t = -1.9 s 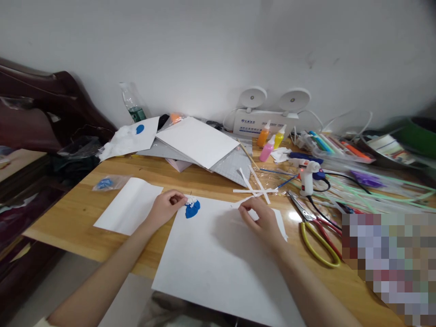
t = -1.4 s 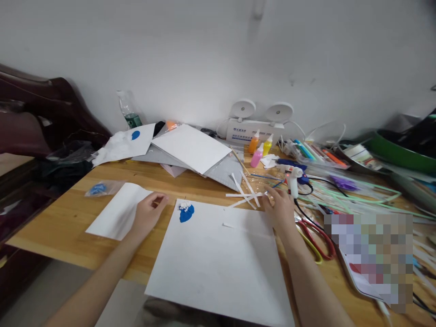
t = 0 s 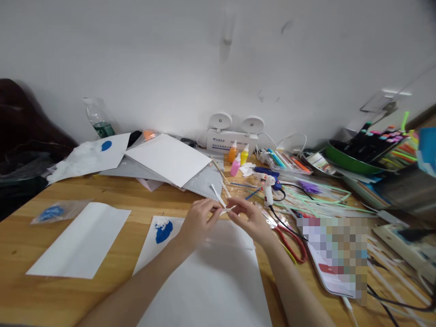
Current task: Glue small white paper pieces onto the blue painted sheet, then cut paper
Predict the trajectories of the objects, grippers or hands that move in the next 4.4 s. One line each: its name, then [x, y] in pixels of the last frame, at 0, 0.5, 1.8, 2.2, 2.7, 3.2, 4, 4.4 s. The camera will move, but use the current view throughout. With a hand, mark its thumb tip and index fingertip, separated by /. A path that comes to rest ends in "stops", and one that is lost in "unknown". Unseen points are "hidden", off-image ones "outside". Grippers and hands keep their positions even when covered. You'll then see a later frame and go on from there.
small white paper strip: [225, 210] [220, 216] [221, 220] stops
left hand: [221, 210]/[223, 213] [217, 216]/[219, 219] [219, 221]/[222, 222] stops
right hand: [229, 213]/[226, 201] [224, 219]/[223, 223] [223, 222]/[221, 224] stops

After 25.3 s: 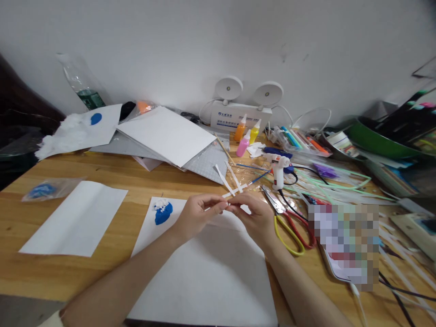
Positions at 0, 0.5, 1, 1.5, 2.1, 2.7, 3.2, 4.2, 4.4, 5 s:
small white paper strip: [228, 204] [226, 202] [226, 202] [227, 208] [228, 215] [226, 210] [220, 210] [203, 189] [205, 189] [211, 195]
white hot glue gun: [279, 167] [279, 167] [279, 167] [279, 167] [279, 167] [279, 167] [282, 170] [296, 179] [278, 187] [263, 205]
left hand: [226, 204]/[229, 205] [224, 203]/[225, 201] [224, 203]/[227, 203] [225, 210]/[228, 209] [223, 217]/[227, 214] [218, 213]/[221, 213] [216, 213]/[219, 214] [201, 189]/[201, 190] [203, 190]/[203, 191] [208, 195]/[208, 197]
right hand: [228, 207]/[227, 205] [227, 206]/[222, 202] [229, 206]/[225, 205] [231, 211]/[227, 210] [231, 216]/[229, 217] [234, 211]/[233, 212] unknown

